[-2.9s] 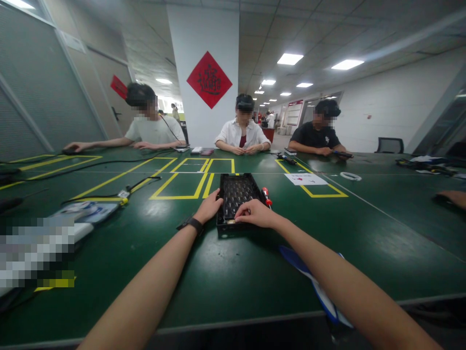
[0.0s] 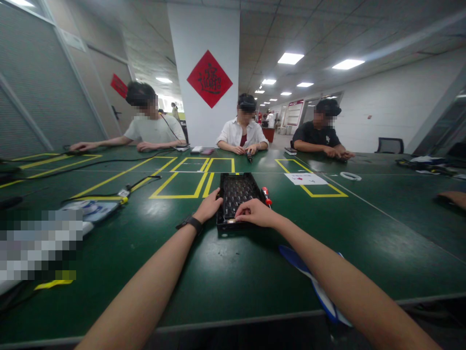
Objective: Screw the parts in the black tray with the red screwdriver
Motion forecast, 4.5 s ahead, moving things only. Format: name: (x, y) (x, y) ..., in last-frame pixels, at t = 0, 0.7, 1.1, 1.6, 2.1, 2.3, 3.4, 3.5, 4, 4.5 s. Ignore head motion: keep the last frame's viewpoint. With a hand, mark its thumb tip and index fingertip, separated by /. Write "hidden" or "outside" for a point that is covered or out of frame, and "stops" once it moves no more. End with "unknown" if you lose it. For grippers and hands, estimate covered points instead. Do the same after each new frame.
right hand: (237, 221)/(237, 220) (237, 221)/(236, 220) (237, 221)/(236, 220) (237, 221)/(236, 220) (237, 221)/(236, 220) (237, 221)/(236, 219) (237, 221)/(237, 220) (237, 221)/(237, 220) (237, 222)/(237, 220) (243, 200)/(243, 201)

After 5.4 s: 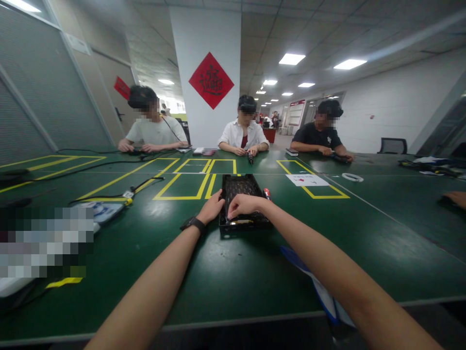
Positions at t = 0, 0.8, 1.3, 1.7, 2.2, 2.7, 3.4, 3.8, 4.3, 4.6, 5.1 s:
red and black screwdriver: (267, 194) (267, 194) (267, 194) (267, 194) (268, 194) (268, 193) (260, 174) (256, 179) (258, 180) (258, 181) (255, 180)
left hand: (223, 200)/(223, 190) (223, 200)/(224, 190) (223, 201)/(224, 190) (223, 200)/(224, 190) (223, 200)/(223, 190) (223, 203)/(224, 192) (238, 201)/(238, 204) (240, 207)/(241, 209) (242, 210)/(242, 207) (241, 208)/(243, 209) (242, 210)/(242, 211)
right hand: (231, 219)/(230, 218) (231, 220)/(231, 219) (230, 220)/(230, 219) (231, 220)/(230, 218) (237, 196)/(239, 195) (268, 199)/(272, 202) (251, 184)/(247, 186) (251, 186)/(245, 185) (251, 188)/(246, 187) (252, 187)/(246, 187) (248, 190)/(244, 188)

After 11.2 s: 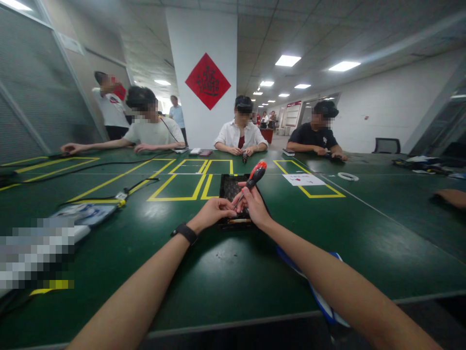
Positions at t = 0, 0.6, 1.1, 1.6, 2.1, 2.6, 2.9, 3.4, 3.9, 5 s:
red and black screwdriver: (253, 180) (250, 179) (251, 180) (265, 172) (264, 192) stops
left hand: (238, 215)/(235, 213) (238, 213)/(237, 209) (238, 214)/(236, 211) (230, 199)/(237, 196) (221, 205)/(227, 196) stops
right hand: (247, 188)/(241, 185) (247, 188)/(242, 185) (247, 187)/(243, 184) (265, 176)/(254, 181) (266, 195)/(271, 194) (248, 206)/(244, 206) (247, 207)/(246, 207) (245, 213)/(243, 213) (245, 214)/(243, 217) (247, 217)/(242, 215)

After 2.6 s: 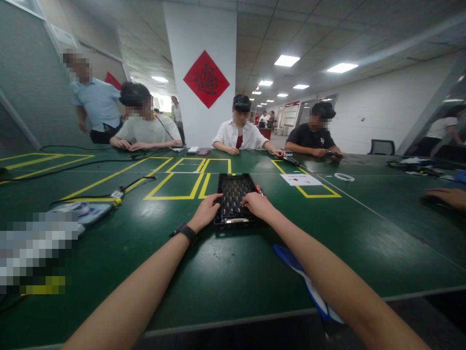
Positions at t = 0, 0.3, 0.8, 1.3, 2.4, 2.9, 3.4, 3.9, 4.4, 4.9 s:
red and black screwdriver: (258, 189) (258, 189) (258, 189) (258, 189) (258, 189) (258, 189) (258, 189) (266, 190) (257, 168) (256, 170)
left hand: (218, 204)/(224, 194) (218, 204)/(224, 194) (218, 204)/(223, 194) (218, 204)/(224, 194) (218, 204)/(223, 194) (218, 204)/(223, 194) (219, 204)/(223, 194) (240, 195)/(241, 195) (247, 202)/(245, 201) (247, 205)/(246, 208)
right hand: (246, 205)/(241, 205) (245, 206)/(243, 206) (243, 212)/(240, 212) (242, 213)/(240, 216) (244, 216)/(239, 214) (245, 217)/(239, 215) (247, 200)/(244, 199) (266, 195)/(266, 200) (247, 183)/(247, 187) (251, 185)/(245, 184)

